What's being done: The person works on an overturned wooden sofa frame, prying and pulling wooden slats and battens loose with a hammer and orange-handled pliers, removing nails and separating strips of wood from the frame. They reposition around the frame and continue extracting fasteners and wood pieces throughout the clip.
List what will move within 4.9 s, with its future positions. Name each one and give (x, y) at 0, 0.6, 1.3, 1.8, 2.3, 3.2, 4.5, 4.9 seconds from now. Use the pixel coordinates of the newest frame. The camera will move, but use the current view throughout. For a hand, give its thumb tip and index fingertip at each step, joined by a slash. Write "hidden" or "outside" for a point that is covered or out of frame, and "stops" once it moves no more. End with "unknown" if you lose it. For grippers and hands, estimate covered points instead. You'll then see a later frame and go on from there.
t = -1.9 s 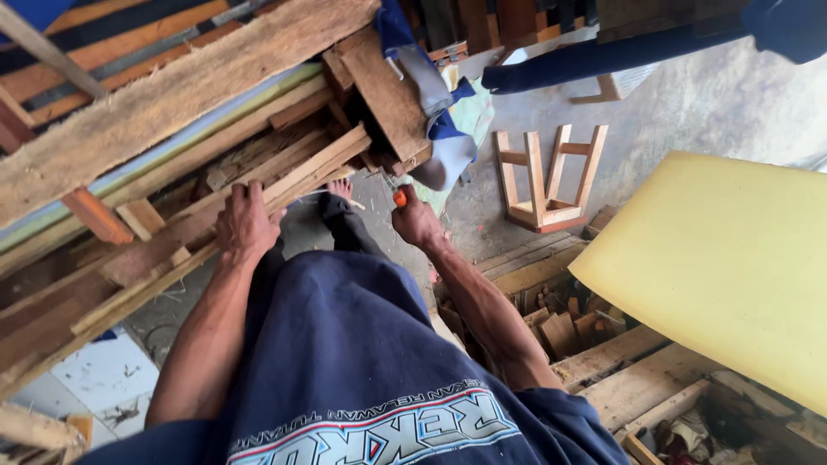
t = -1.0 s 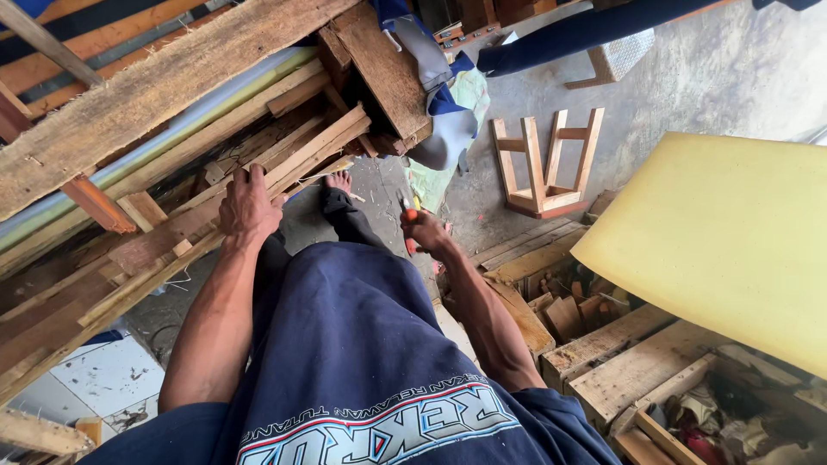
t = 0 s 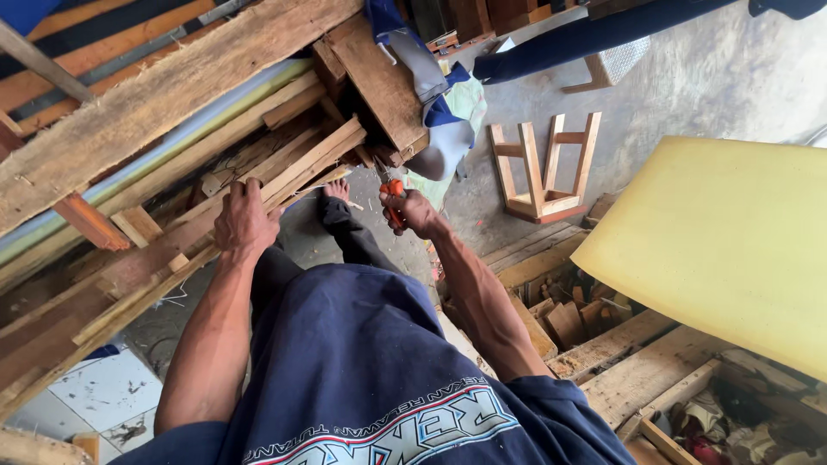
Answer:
orange-handled pliers: (390, 194) (378, 236) (391, 189) (405, 171) (368, 234) outside outside outside
wooden-handled claw hammer: (39, 62) (39, 62) (39, 62) (39, 62) (39, 62) hidden (14, 34) (336, 253)
left hand: (284, 210)/(258, 183) (283, 210)/(258, 186) (284, 205)/(253, 170) (285, 202)/(257, 168) (289, 203)/(255, 165) (249, 202)/(218, 156) (85, 33)/(54, 21) (275, 307)/(300, 299)
right hand: (370, 185)/(379, 202) (365, 249)/(374, 243) (395, 212)/(403, 210) (399, 207)/(403, 195) (364, 244)/(376, 234) outside (390, 335)/(388, 330) (339, 240)/(339, 223)

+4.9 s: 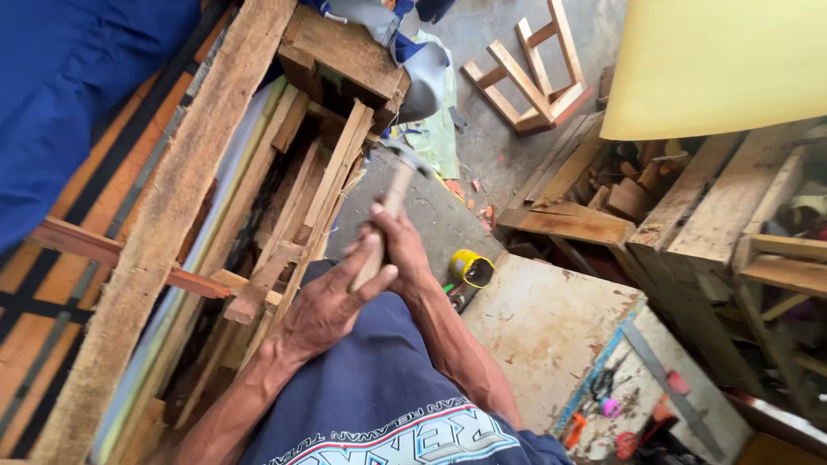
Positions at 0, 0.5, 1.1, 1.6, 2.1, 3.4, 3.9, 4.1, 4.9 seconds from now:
wooden-handled claw hammer: (389, 211) (383, 218) (373, 216) (395, 174) (382, 201) (415, 78) (425, 66) (413, 49) outside
left hand: (364, 279)/(380, 256) (213, 209)/(146, 158) (214, 215)/(147, 161) (211, 219)/(148, 165) (213, 220)/(150, 167) (233, 213)/(177, 160) (232, 209)/(178, 158) (226, 210)/(174, 161) (214, 206)/(167, 168)
right hand: (386, 207)/(378, 198) (375, 206)/(367, 209) (390, 183)/(383, 179) (392, 188)/(383, 182) (388, 186)/(376, 183) (423, 81)/(428, 95) (440, 64)/(456, 55) (424, 30)/(437, 31) outside

